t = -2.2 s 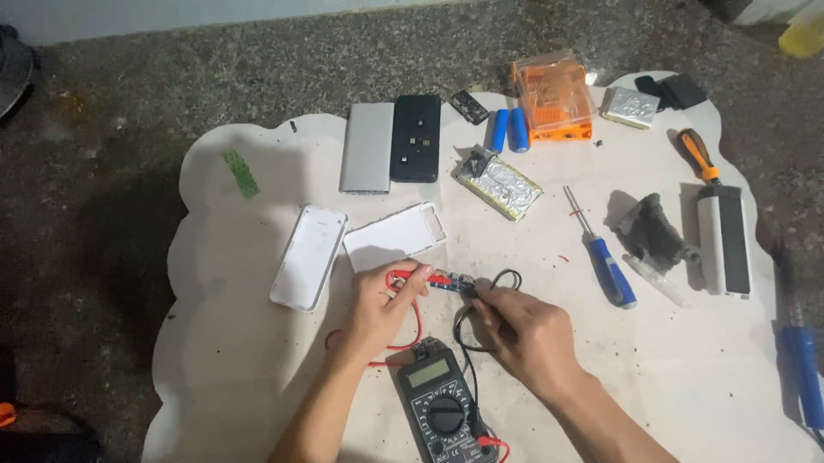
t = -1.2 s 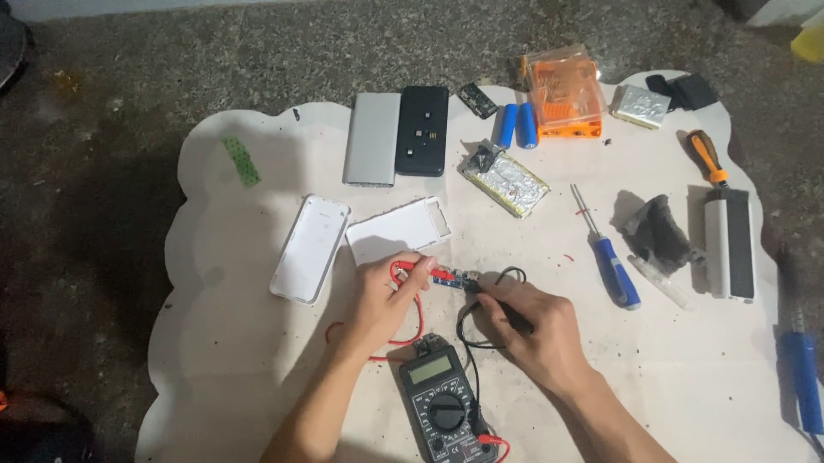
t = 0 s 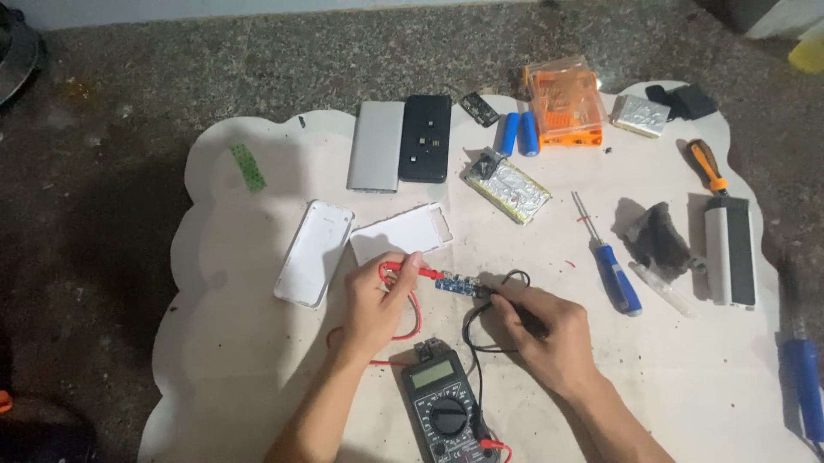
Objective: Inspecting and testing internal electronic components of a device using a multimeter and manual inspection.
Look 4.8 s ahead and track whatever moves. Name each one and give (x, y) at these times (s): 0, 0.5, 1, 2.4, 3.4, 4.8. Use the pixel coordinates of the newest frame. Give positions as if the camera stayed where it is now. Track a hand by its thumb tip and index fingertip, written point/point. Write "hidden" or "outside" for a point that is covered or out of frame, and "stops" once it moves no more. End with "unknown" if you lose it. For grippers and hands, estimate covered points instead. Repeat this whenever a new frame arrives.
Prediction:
black multimeter probe: (518, 311) (517, 310) (523, 310) (521, 311) (500, 282) (511, 282)
left hand: (416, 260)/(421, 277) (417, 260)/(413, 284) (424, 265)/(418, 274) (421, 266)/(414, 283) (422, 267)/(420, 279) (580, 437)/(610, 445)
right hand: (500, 304)/(491, 289) (498, 308)/(490, 289) (507, 304)/(501, 296) (504, 308)/(500, 296) (487, 255)/(501, 284) (506, 252)/(509, 286)

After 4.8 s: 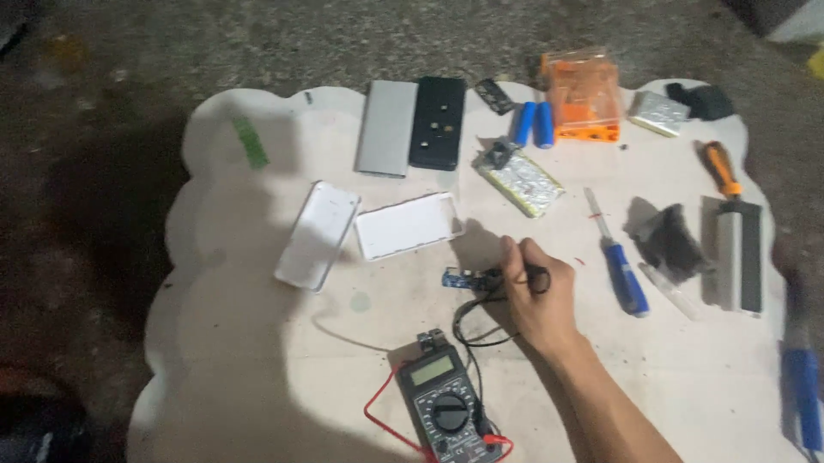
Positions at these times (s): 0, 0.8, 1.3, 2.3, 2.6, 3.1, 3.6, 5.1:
red multimeter probe: hidden (412, 252) (419, 255) (417, 254) (418, 254) (418, 254) (418, 255) (457, 297)
black multimeter probe: (515, 275) (522, 266) (524, 269) (512, 277) (514, 277) (517, 279) (511, 279) (693, 425)
left hand: (631, 450)/(650, 456) (406, 231)/(420, 245) (419, 238)/(430, 254) (417, 237)/(429, 252) (415, 237)/(428, 254) (416, 236)/(428, 252) (415, 236)/(426, 252) (452, 297)/(463, 299)
right hand: (511, 245)/(511, 279) (514, 238)/(509, 274) (519, 240)/(508, 272) (503, 249)/(505, 282) (505, 251)/(506, 285) (509, 251)/(509, 283) (503, 249)/(504, 283) (696, 419)/(661, 384)

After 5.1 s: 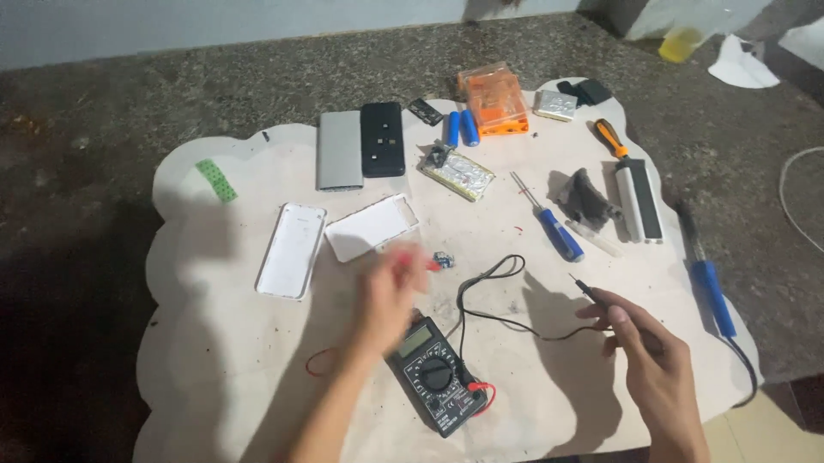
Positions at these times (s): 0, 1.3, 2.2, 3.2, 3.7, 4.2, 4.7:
red multimeter probe: (420, 262) (476, 324) (438, 312) (434, 339) (454, 341) (453, 333) (376, 250)
black multimeter probe: (615, 315) hidden (477, 291) (472, 329) (483, 321) (488, 317) (493, 234)
left hand: (415, 263)/(425, 263) (494, 314)/(492, 314) (460, 319)/(461, 289) (445, 344)/(459, 322) (470, 342)/(472, 320) (464, 334)/(477, 314) (372, 240)/(392, 249)
right hand: (614, 307)/(590, 294) (810, 303)/(787, 289) (515, 288)/(529, 252) (507, 343)/(478, 295) (499, 328)/(489, 276) (490, 329)/(466, 310) (495, 228)/(492, 237)

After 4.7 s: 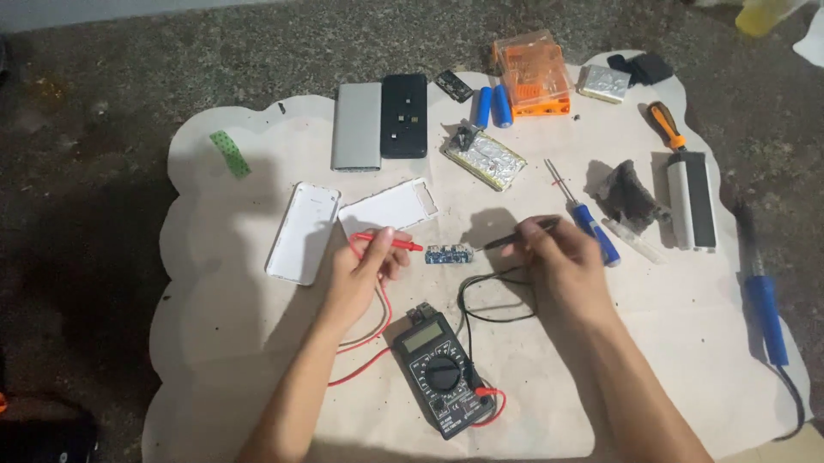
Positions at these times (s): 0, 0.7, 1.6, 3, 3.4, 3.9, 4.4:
black multimeter probe: (520, 234) (501, 235) (502, 238) stops
left hand: (387, 230)/(408, 240) (400, 237)/(399, 237) stops
right hand: (524, 228)/(519, 236) (498, 227)/(491, 239) (509, 228)/(501, 234) (507, 235)/(501, 239) (500, 239)/(495, 239) stops

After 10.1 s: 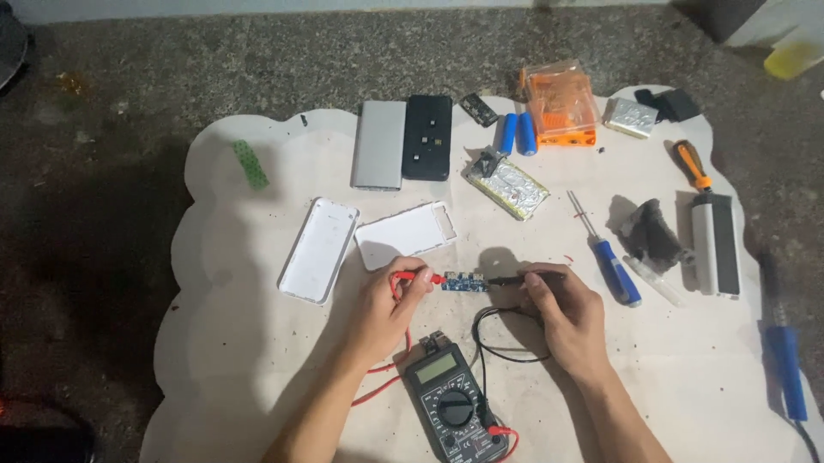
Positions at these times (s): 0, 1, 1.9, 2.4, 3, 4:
black multimeter probe: (525, 278) (566, 196) (542, 205) (538, 208) (532, 221) (532, 223)
right hand: (530, 275)/(521, 274) (573, 193)/(560, 197) (547, 198)/(538, 203) (545, 199)/(536, 202) (522, 224)/(521, 223) (532, 216)/(520, 220)

